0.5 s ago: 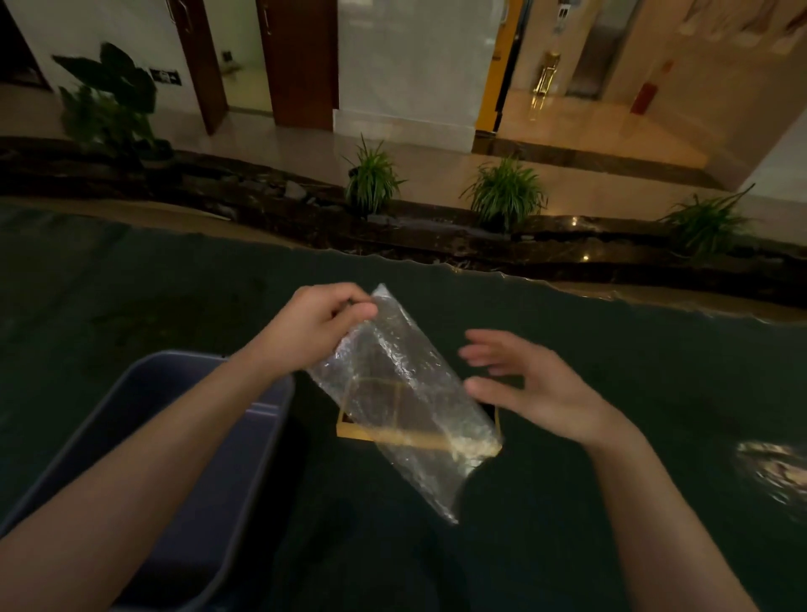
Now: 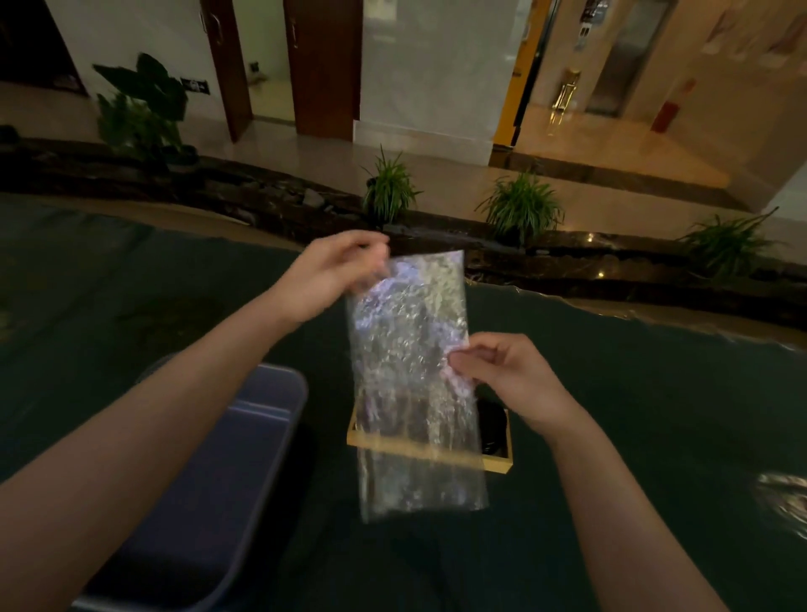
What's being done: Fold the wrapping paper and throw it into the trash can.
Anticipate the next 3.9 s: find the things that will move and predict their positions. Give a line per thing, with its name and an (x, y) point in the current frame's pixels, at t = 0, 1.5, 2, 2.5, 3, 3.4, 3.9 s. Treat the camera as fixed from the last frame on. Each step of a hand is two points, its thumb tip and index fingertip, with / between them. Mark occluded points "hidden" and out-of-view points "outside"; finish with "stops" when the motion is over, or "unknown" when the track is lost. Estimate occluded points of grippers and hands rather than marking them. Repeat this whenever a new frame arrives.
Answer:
clear plastic wrapping sheet: (414, 382) (439, 339) (496, 387) outside outside outside outside
left hand: (384, 250)/(392, 243) (415, 331)/(417, 318) (443, 379)/(436, 395) outside outside outside outside
right hand: (450, 359)/(443, 361) (467, 354)/(462, 331) (527, 418)/(514, 426) outside outside outside outside

